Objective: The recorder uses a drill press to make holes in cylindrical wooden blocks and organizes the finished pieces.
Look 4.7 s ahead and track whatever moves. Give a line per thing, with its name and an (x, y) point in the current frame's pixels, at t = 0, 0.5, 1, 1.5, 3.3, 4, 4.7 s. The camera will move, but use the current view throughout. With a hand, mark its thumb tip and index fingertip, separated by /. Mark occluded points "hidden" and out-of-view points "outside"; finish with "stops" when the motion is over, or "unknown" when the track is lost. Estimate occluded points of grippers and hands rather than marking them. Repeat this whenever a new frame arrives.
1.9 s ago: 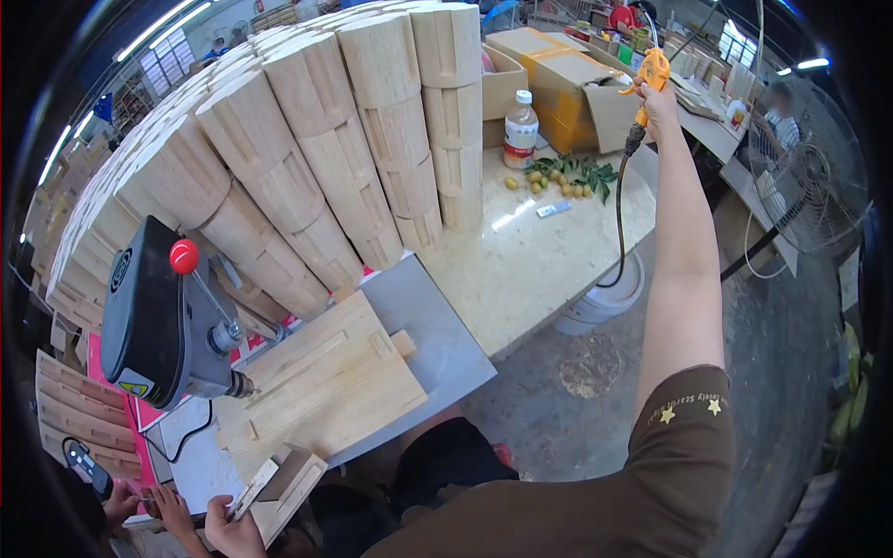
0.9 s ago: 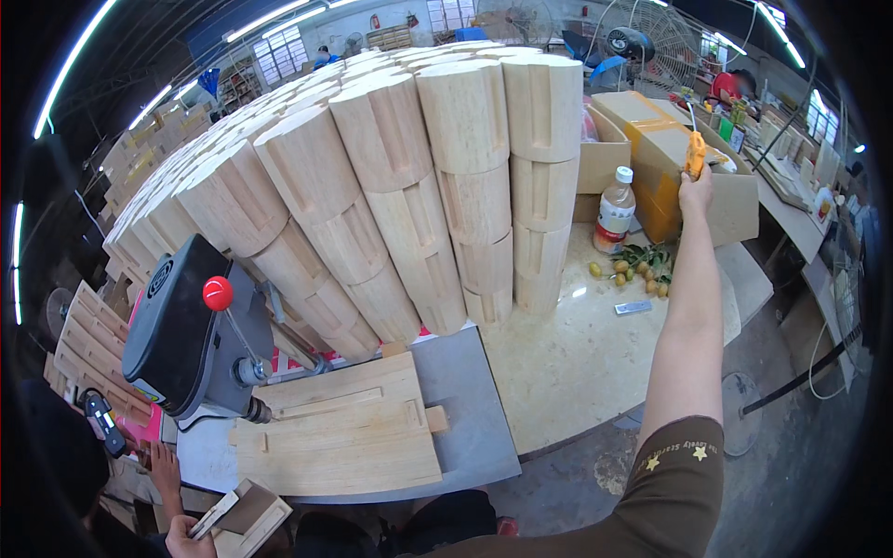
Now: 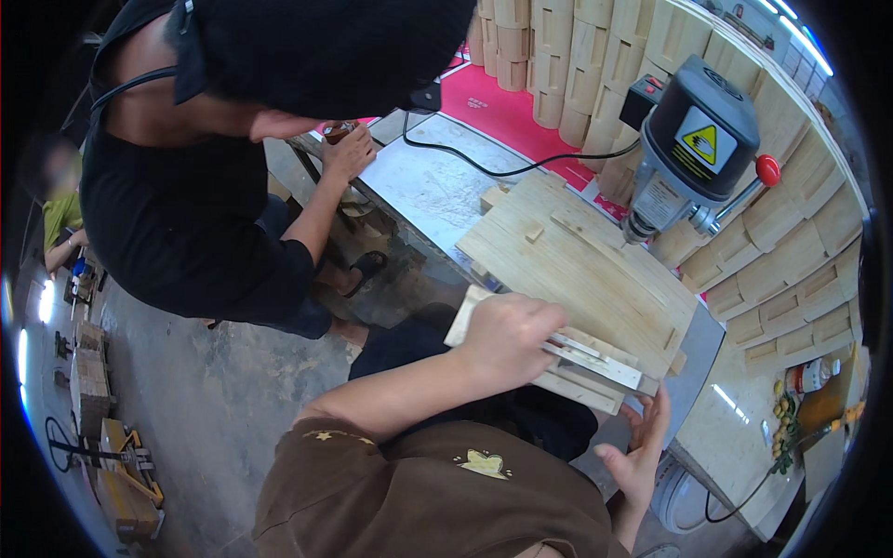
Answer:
wooden drilling jig with guide strip: (569, 363) (567, 388) (620, 341) (607, 332) (596, 328) stops
left hand: (551, 338)/(557, 326) (550, 378)/(566, 358) (478, 334)/(477, 321) (468, 362)/(464, 356) stops
right hand: (598, 451)/(654, 384) (611, 437)/(634, 430) (665, 394)/(687, 387) (663, 371)/(676, 362) (650, 363)/(665, 354) stops

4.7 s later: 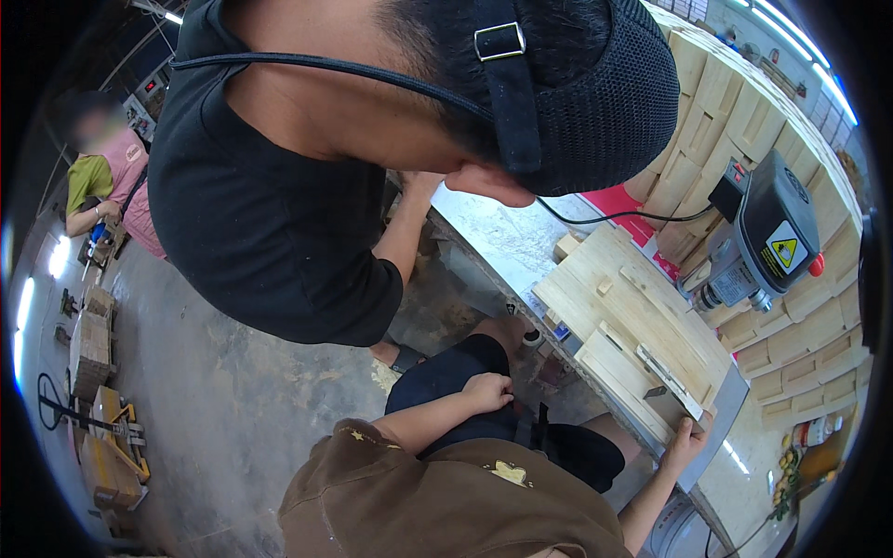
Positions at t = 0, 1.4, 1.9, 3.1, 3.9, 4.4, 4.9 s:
left hand: (511, 398)/(508, 392) (511, 398)/(508, 391) (510, 398)/(507, 392) (512, 397)/(508, 391) (512, 397)/(508, 392) (511, 396)/(507, 391) (534, 308)/(525, 310)
right hand: (687, 419)/(695, 407) (687, 419)/(694, 410) (688, 418)/(694, 409) (687, 419)/(697, 409) (687, 421)/(694, 410) (681, 418)/(693, 410) (660, 421)/(685, 408)

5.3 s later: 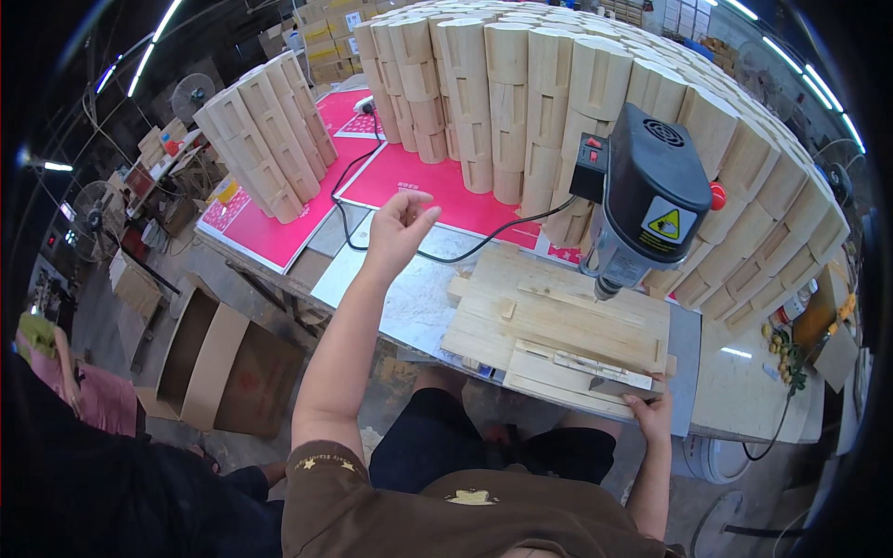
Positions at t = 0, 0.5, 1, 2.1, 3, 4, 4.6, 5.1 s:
wooden drilling jig with guide strip: (582, 377) (584, 390) (586, 398) (585, 390) (585, 390) (587, 378) (586, 369) (581, 367)
column of stacked wooden blocks: (472, 119) (472, 119) (476, 109) (472, 116) (457, 140) (432, 159) (427, 155) (428, 179)
grooved cylindrical wooden block: (465, 50) hidden hidden hidden hidden (411, 96) (404, 78) (404, 73)
left hand: (437, 214)/(431, 202) (480, 175)/(448, 148) (492, 161)/(467, 129) (489, 166)/(459, 132) (478, 186)/(443, 155) (458, 221)/(421, 190) (454, 214)/(412, 182) (444, 94)/(362, 64)
right hand: (624, 398)/(641, 376) (636, 406)/(645, 401) (633, 415)/(647, 408) (633, 408)/(648, 406) (637, 404)/(649, 402) (636, 402)/(648, 389) (624, 395)/(641, 380) (619, 394)/(635, 375)

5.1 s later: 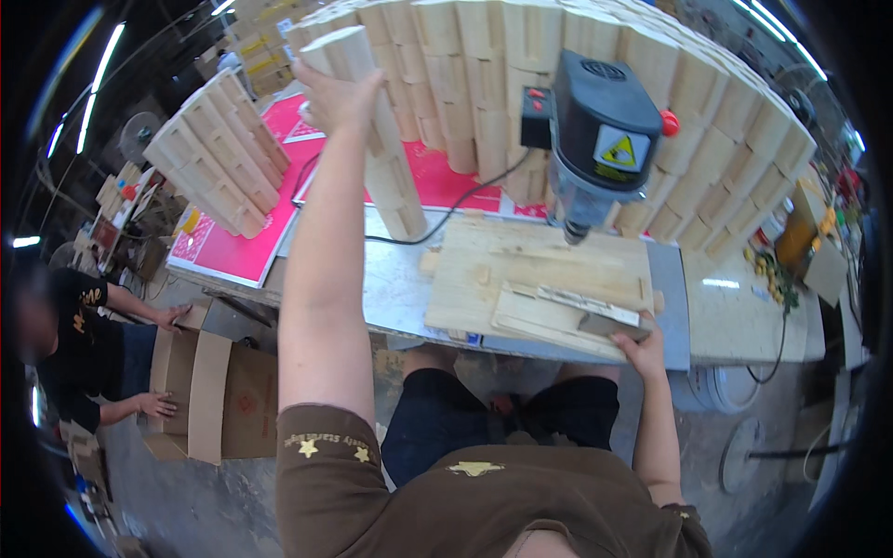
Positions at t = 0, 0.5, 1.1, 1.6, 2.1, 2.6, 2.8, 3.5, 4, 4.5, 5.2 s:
wooden drilling jig with guide strip: (569, 318) (571, 322) (574, 327) (575, 325) (579, 296) (571, 281) (571, 280) (571, 278) (570, 282) (573, 278) (589, 282)
grooved cylindrical wooden block: (342, 61) (477, 255) (517, 312) (526, 317) (564, 275) (545, 266) (541, 266) (542, 266) (540, 267) (543, 268) (562, 270)
drill press feed lever with red knob: (659, 144) (659, 144) (659, 144) (659, 144) (659, 144) (659, 144) (659, 144) (657, 199) (638, 224) (649, 183) (644, 216)
left hand: (384, 75)/(300, 61) (462, 298)/(460, 203) (493, 334)/(532, 279) (509, 349)/(485, 315) (541, 326)/(521, 275) (517, 299)/(514, 265) (513, 300)/(512, 267) (512, 299)/(512, 267) (510, 297)/(511, 274) (517, 300)/(516, 272) (533, 299)/(531, 280)
right hand: (612, 338)/(625, 317) (614, 333)/(623, 313) (615, 331)/(622, 313) (609, 346)/(643, 320) (604, 317)/(647, 293) (597, 304)/(634, 280) (638, 280)/(650, 262) (669, 177)/(676, 178) (630, 260)/(629, 248) (662, 150)/(662, 156) (643, 242)/(643, 245)

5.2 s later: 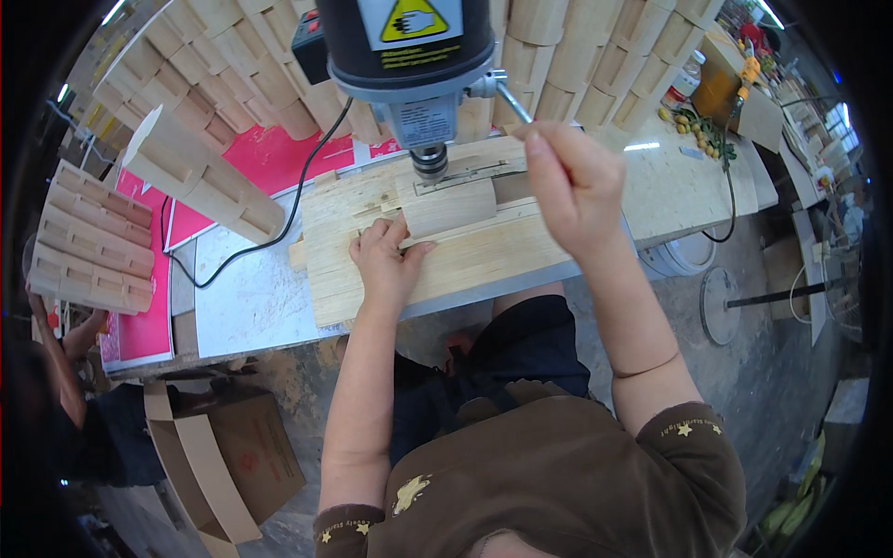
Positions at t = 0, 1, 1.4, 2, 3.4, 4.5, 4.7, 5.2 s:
wooden drilling jig with guide strip: (486, 202) (436, 204) (474, 202) (456, 267) (459, 204) (462, 210) (461, 206) (490, 199)
grooved cylindrical wooden block: (448, 201) (421, 201) (412, 218) (345, 309) (426, 204) (426, 211) (425, 206) (456, 196)
drill press feed lever with red knob: (515, 106) (499, 26) (509, 18) (509, 18) (509, 18) (516, 123) (513, 120) (512, 29)
left hand: (427, 246)/(416, 227) (412, 239)/(404, 220) (404, 248)/(386, 217) (309, 295)/(312, 314) (413, 251)/(389, 217) (411, 259)/(391, 222) (410, 255)/(392, 218) (438, 243)/(416, 206)
right hand: (528, 141)/(530, 145) outside (496, 207)/(493, 178) (516, 248)/(509, 228) (500, 185)/(499, 151) (529, 167)/(520, 154) (516, 168)/(510, 152) outside

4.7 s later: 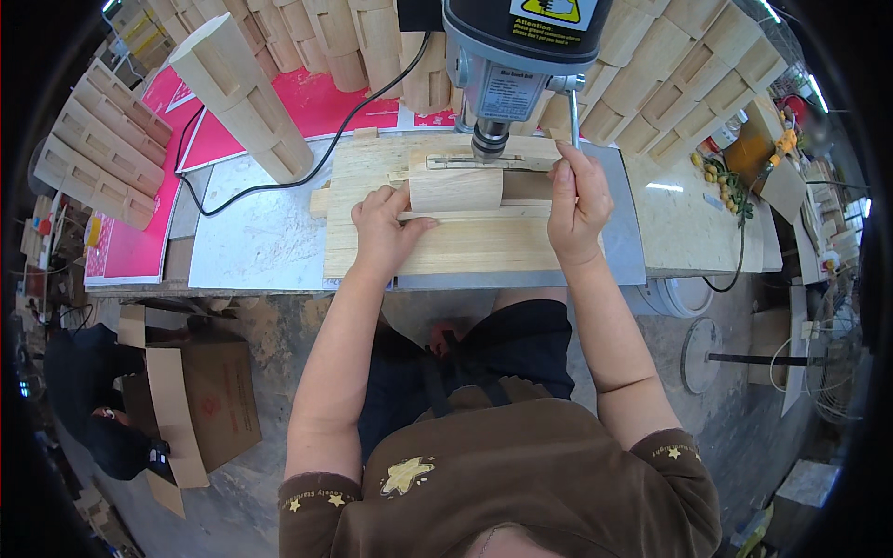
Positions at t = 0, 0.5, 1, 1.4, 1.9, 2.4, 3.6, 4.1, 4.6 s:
wooden drilling jig with guide strip: (491, 191) (520, 191) (519, 191) (521, 191) (522, 190) (500, 205) (508, 234) (489, 187) (491, 189)
grooved cylindrical wooden block: (456, 183) (488, 181) (486, 182) (486, 181) (488, 179) (449, 203) (487, 221) (456, 178) (456, 178)
drill press feed lever with red knob: (573, 120) (596, 40) (586, 111) (575, 120) (608, 29) (595, 39) stops
left hand: (429, 227)/(421, 186) (460, 221)/(448, 181) (458, 220)/(448, 193) (460, 221)/(446, 182) (469, 216)/(456, 185) (426, 237)/(414, 211) (469, 273)/(441, 221) (434, 223)/(417, 185) (432, 225)/(418, 181)
right hand: (562, 165)/(559, 149) outside (587, 144)/(582, 148) (559, 163)/(557, 153) outside (554, 201)/(557, 179) (553, 224)/(559, 194) (525, 179)/(530, 144) outside

